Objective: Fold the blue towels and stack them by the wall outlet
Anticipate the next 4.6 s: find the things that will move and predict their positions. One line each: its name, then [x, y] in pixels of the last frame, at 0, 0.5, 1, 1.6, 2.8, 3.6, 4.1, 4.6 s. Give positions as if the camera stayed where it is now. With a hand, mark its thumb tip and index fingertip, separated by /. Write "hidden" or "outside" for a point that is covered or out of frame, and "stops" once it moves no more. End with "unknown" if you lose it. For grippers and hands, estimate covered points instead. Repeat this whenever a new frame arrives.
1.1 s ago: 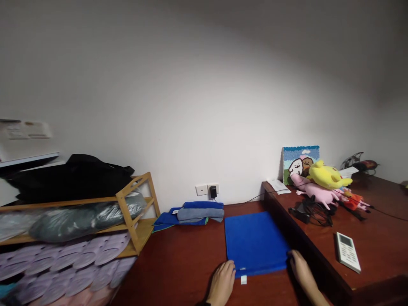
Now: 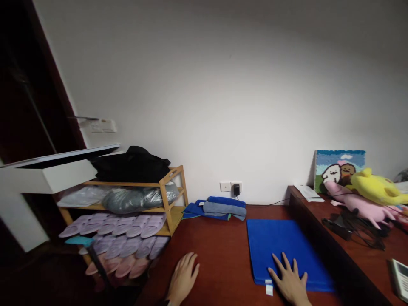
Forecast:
bright blue square towel: [284, 251] [279, 232] stops
gray-blue towel with lettering: [224, 209] [224, 209] [224, 209] [225, 211] outside outside outside outside
left hand: [197, 265]/[198, 257] [182, 269]/[183, 259] [182, 270]/[183, 259] [181, 273]/[183, 260] [190, 269]/[197, 255] outside outside outside
right hand: [271, 269]/[274, 254] [271, 249]/[274, 239] [225, 231]/[223, 227] [220, 218]/[218, 210] [230, 243]/[221, 227] [258, 272]/[250, 260] outside/[264, 301] outside

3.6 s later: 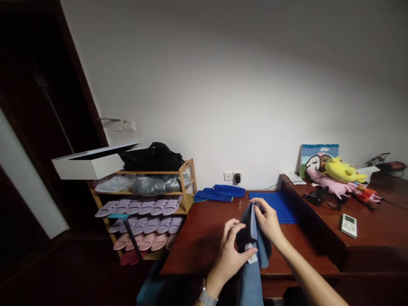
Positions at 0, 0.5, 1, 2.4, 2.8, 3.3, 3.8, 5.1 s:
gray-blue towel with lettering: [252, 251] [252, 261] [249, 266] [252, 266] [254, 266] [227, 252] [244, 258] [240, 244]
left hand: [254, 249]/[244, 228] [235, 230]/[237, 229] [235, 227]/[234, 226] [242, 243]/[241, 243] [236, 240]/[239, 242] [182, 216]/[184, 219] [171, 217]/[169, 225] [168, 227]/[164, 235]
right hand: [255, 205]/[250, 203] [259, 218]/[258, 218] [259, 227]/[255, 229] [258, 228]/[254, 231] [258, 231]/[254, 232] [290, 208]/[287, 206] [309, 218]/[306, 214] [314, 202]/[316, 204]

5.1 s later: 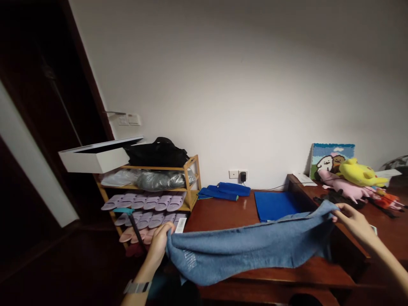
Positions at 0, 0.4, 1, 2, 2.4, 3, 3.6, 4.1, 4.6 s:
gray-blue towel with lettering: [250, 249] [250, 249] [248, 219] [243, 248] [238, 247] [241, 252] [246, 244] [242, 240] [241, 240]
left hand: [172, 226]/[168, 234] [190, 211]/[186, 212] [178, 233]/[184, 231] [174, 275]/[185, 261] unknown
right hand: [332, 207]/[333, 209] [318, 203]/[317, 202] [324, 242]/[321, 236] [307, 249]/[305, 252] [286, 224]/[283, 225] [293, 230]/[291, 226] [292, 225]/[292, 226] [276, 214]/[280, 210] [278, 211]/[279, 209]

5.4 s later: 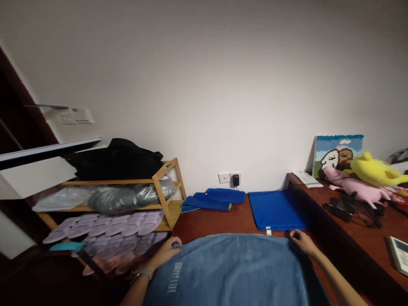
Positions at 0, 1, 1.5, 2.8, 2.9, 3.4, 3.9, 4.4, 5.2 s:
left hand: [177, 249]/[180, 246] [185, 249]/[185, 237] [186, 247]/[186, 237] stops
right hand: [291, 237]/[291, 237] [285, 248]/[284, 236] [287, 247]/[287, 235] [290, 243]/[290, 232] [292, 243]/[292, 231] [291, 243]/[294, 232] [268, 240]/[270, 229] [275, 245]/[276, 233] [290, 243]/[291, 232]

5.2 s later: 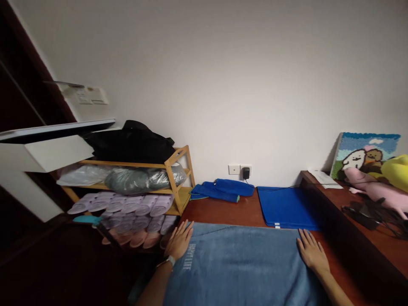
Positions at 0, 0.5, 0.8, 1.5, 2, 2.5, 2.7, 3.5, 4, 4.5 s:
left hand: [191, 230]/[193, 222] [189, 232]/[192, 223] [188, 233]/[191, 224] [187, 233]/[190, 224] [187, 231]/[190, 223] [187, 231]/[190, 223] [187, 231]/[190, 223] [196, 264]/[199, 248] [197, 261]/[200, 245] [197, 260]/[199, 244]
right hand: [298, 241]/[300, 230] [299, 241]/[301, 230] [299, 241]/[301, 230] [229, 241]/[231, 227] [301, 243]/[301, 233] [296, 240]/[297, 229] [296, 241]/[298, 229] [236, 262]/[238, 245] [321, 275]/[322, 260] [317, 278]/[317, 261]

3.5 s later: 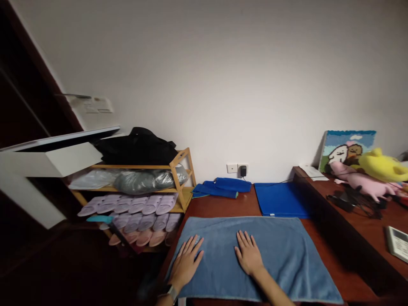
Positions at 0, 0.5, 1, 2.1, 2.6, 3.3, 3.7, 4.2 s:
right hand: [236, 247]/[237, 233] [310, 254]/[311, 243] [306, 257]/[307, 244] [265, 256]/[266, 241] [288, 261]/[290, 245] [250, 246]/[251, 232] [269, 247]/[271, 234] [256, 257]/[255, 242]

